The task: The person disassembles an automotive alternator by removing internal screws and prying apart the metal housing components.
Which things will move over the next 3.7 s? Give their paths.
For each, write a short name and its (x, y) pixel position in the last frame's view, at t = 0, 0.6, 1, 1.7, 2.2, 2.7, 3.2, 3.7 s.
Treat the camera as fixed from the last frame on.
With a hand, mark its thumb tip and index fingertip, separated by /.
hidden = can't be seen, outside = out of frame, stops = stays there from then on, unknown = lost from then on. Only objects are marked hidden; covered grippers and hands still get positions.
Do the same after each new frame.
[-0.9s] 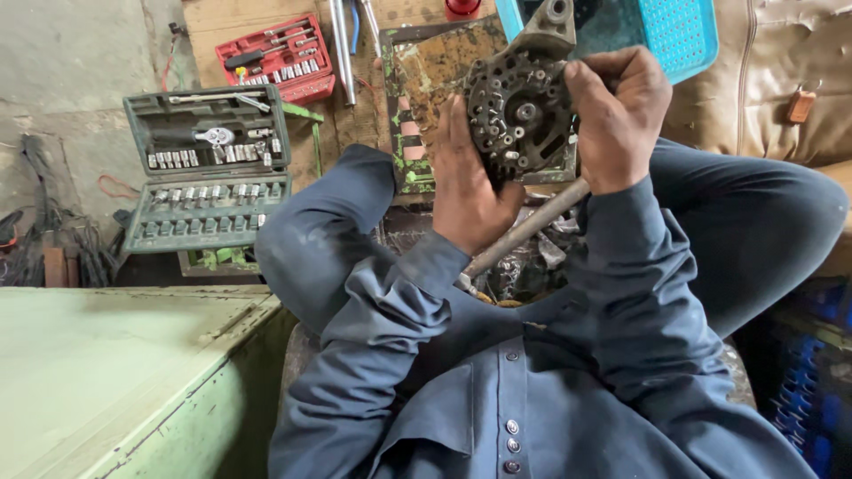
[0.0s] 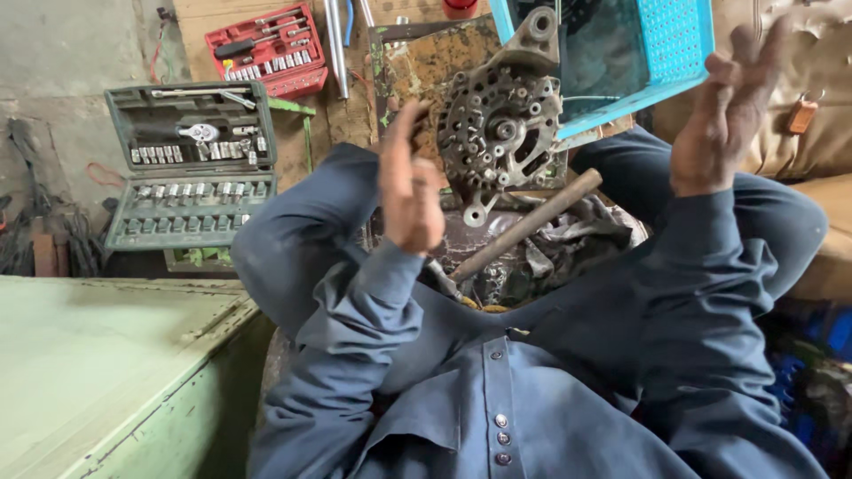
metal automotive alternator: (503, 122) (502, 119) (497, 115) (406, 139) (424, 131) (421, 140) (437, 131) (430, 144)
left hand: (426, 167)/(405, 136) (497, 213)/(438, 83) (411, 128)/(459, 57) (317, 122)/(355, 66) (318, 117)/(342, 61) (319, 116)/(339, 61) (321, 110)/(342, 52) (321, 120)/(347, 60)
right hand: (689, 68)/(717, 50) (586, 144)/(562, 106) (594, 146)/(547, 82) (456, 218)/(464, 178) (472, 222)/(505, 153) (462, 209)/(478, 195) (470, 229)/(529, 132) (471, 228)/(510, 153)

